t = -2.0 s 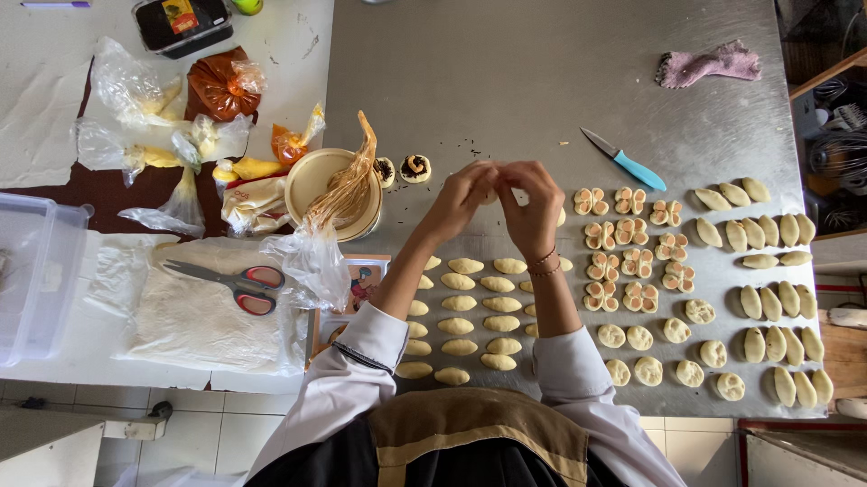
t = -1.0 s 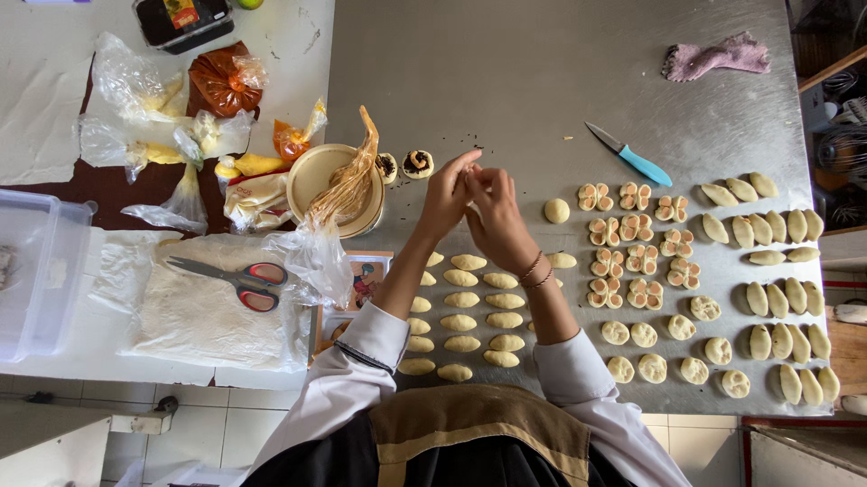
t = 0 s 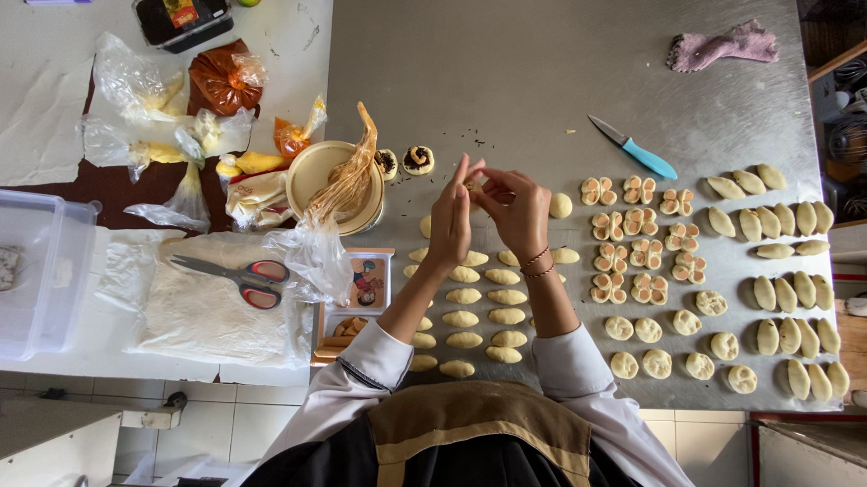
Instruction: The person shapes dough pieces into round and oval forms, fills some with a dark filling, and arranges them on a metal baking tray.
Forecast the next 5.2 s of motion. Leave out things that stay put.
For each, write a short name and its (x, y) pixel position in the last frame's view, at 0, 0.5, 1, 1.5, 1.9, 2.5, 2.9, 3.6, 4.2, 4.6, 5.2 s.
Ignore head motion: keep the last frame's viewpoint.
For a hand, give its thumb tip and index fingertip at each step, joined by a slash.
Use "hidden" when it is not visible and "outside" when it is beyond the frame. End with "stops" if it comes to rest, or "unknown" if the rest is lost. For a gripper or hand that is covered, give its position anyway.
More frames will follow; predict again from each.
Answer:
smooth filled dough ball: (475, 181) (467, 199) (453, 185) (444, 190) (456, 161) (480, 166) (485, 162) (478, 160) stops
dough piece with dark filling: (419, 160) (419, 160) (419, 160) (419, 160) (419, 160) (419, 160) (409, 159) (409, 161) (434, 154) (426, 161) (439, 164)
left hand: (460, 188)/(464, 152) (448, 158)/(490, 171) (425, 158)/(475, 182) (426, 149)/(472, 190) (419, 154)/(458, 163) (471, 175)/(473, 162) (426, 182)/(427, 180) (410, 185)/(411, 176) (432, 168)/(427, 175) (434, 171)/(434, 168) (441, 177)/(435, 167)
right hand: (477, 191)/(483, 171) (476, 186)/(473, 177) (462, 189)/(462, 159) (455, 194)/(448, 188) (461, 181)/(465, 153) (484, 184)/(486, 160) (438, 161)/(446, 148) (409, 172)/(424, 156) (435, 174)/(444, 158) (443, 175)/(442, 150) (469, 167)/(470, 165)

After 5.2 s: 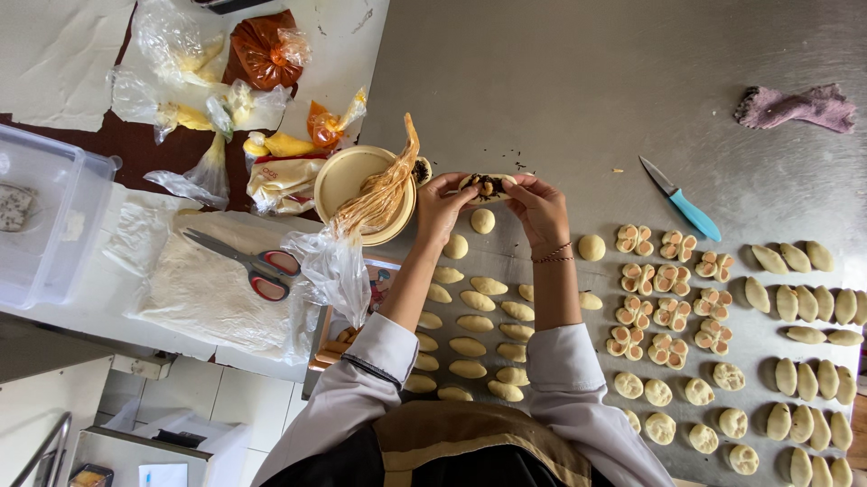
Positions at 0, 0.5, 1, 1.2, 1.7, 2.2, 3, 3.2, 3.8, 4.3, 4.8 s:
left hand: (476, 187)/(472, 176) (470, 186)/(463, 172) (467, 183)/(469, 170) (467, 185)/(464, 170) (473, 184)/(464, 185) (467, 183)/(460, 182) (466, 185)/(456, 175) (469, 191)/(460, 176) (476, 179)/(490, 176) (483, 176)/(488, 170) (491, 177)/(497, 174)
right hand: (508, 182)/(509, 181) (480, 183)/(490, 179) (484, 181)/(491, 177) (480, 184)/(489, 176) (470, 207)/(483, 176) (475, 194)/(477, 177) (478, 198)/(472, 177) (475, 200)/(467, 186) (488, 190)/(488, 183) (496, 179)/(498, 175) (497, 193)/(498, 182)

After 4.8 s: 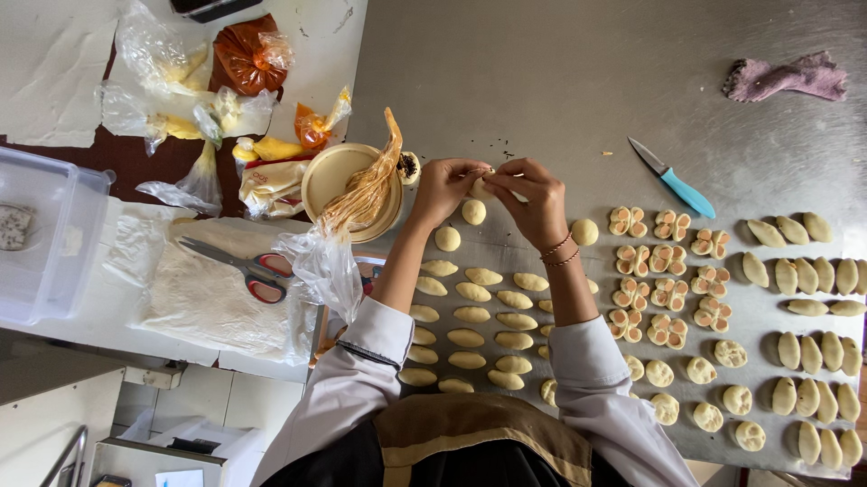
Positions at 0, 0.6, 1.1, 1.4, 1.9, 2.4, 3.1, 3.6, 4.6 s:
dough piece with dark filling: (482, 185) (490, 179) (485, 188) (485, 185) (477, 182) (479, 186) (466, 187) (454, 185) (497, 127)
left hand: (482, 171)/(488, 168) (483, 172)/(489, 161) (481, 171)/(496, 166) (485, 167)/(491, 160) (459, 164)/(474, 174) (472, 158)/(466, 126) (446, 142)/(490, 154) (441, 147)/(483, 164) (426, 162)/(438, 150)
right hand: (487, 187)/(488, 176) (492, 162)/(496, 158) (489, 168)/(497, 151) (495, 167)/(495, 156) (485, 165)/(487, 166) (484, 172)/(490, 168) (477, 177)/(475, 167) (468, 188)/(462, 170) (493, 129)/(498, 122)

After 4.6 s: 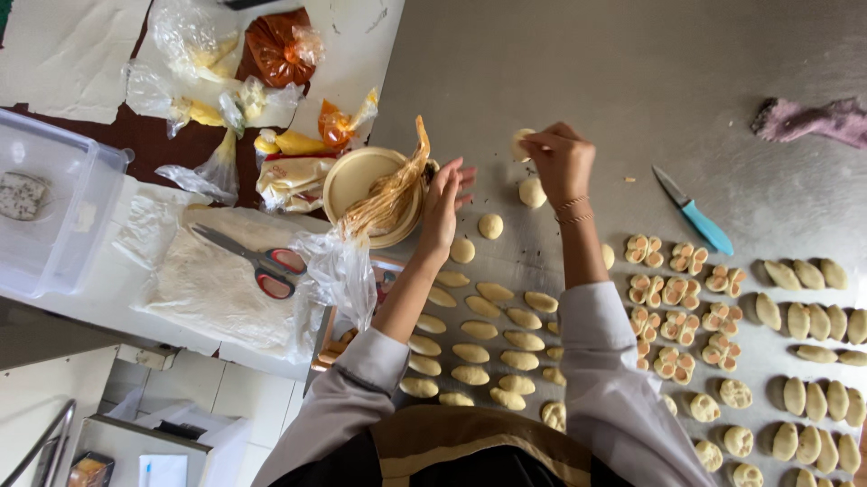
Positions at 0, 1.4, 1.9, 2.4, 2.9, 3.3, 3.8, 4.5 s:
smooth filled dough ball: (532, 192) (560, 177) (536, 178) stops
dough piece with dark filling: (524, 143) (493, 168) stops
dough piece with dark filling: (432, 170) (432, 170) (432, 170) (431, 171) (428, 164) (441, 168) (506, 204) (508, 214)
left hand: (451, 171)/(462, 160) (513, 182)/(488, 138) (462, 223)/(461, 201) (493, 268)/(494, 248) (476, 257)/(478, 243) (459, 239)/(459, 226) (501, 209)/(500, 190) (505, 208)/(506, 196)
right hand: (520, 144)/(526, 138) (561, 167)/(570, 152) (542, 166)/(547, 161) (431, 155)/(436, 143) (414, 170)/(431, 152) (438, 165)/(450, 152) (508, 200)/(513, 189) (532, 208)/(520, 204)

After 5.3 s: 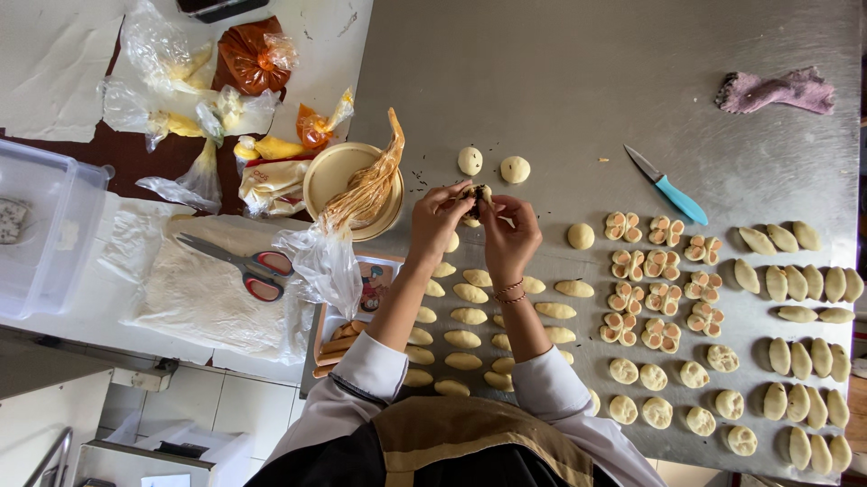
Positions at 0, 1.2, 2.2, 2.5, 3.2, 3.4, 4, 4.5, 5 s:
dough piece with dark filling: (477, 202) (480, 203) (480, 201) (475, 203) (476, 222) (480, 226) (494, 222) (499, 221) (491, 222)
left hand: (471, 198)/(470, 180) (461, 204)/(471, 194) (462, 204)/(466, 195) (463, 207)/(463, 198) (468, 223)/(472, 208) (475, 230)/(481, 216) (488, 222)/(481, 217) (492, 227)/(496, 218) (483, 226)/(482, 205)
right hand: (483, 202)/(493, 199) (478, 208)/(490, 198) (487, 211)/(481, 192) (462, 225)/(474, 194) (484, 222)/(483, 212) (485, 224)/(488, 218) (511, 214)/(505, 164) (508, 220)/(509, 210) (487, 234)/(496, 219)

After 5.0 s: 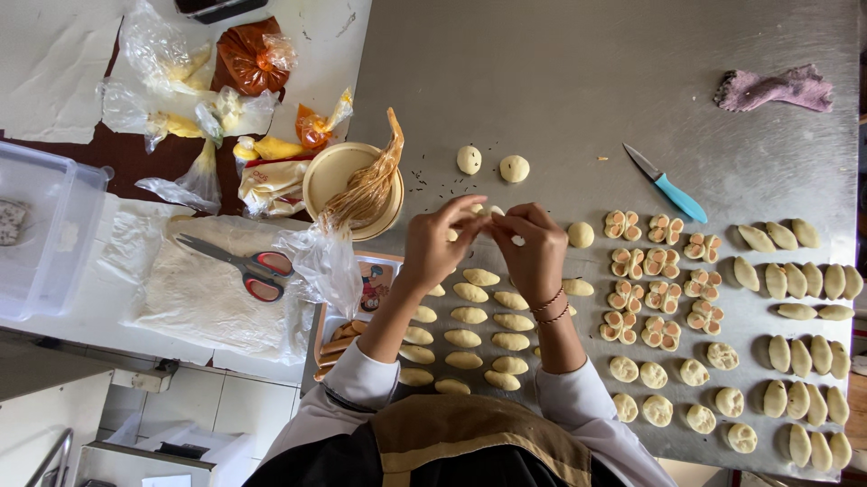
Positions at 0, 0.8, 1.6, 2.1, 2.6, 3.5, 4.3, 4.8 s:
dough piece with dark filling: (490, 216) hidden (444, 254) (440, 177) (409, 176) (414, 148) stops
small plain dough ball: hidden (467, 212) (467, 212) (467, 212) (467, 212) (467, 212) (481, 224) (490, 209)
small plain dough ball: (447, 239) (447, 239) (447, 239) (447, 239) (447, 239) (447, 239) (448, 247) (458, 225)
left hand: (482, 221)/(481, 200) (487, 241)/(482, 252) (408, 204)/(462, 184) (410, 235)/(424, 222) (420, 273)/(425, 254) (422, 271)/(428, 256) (450, 253)/(444, 234) (468, 256)/(461, 223)
right hand: (486, 229)/(495, 214) (470, 252)/(470, 240) (439, 248)/(439, 229) (431, 186)/(439, 166) (411, 183)/(406, 167) (432, 141)/(423, 135) (481, 238)/(482, 214) (488, 249)/(474, 217)

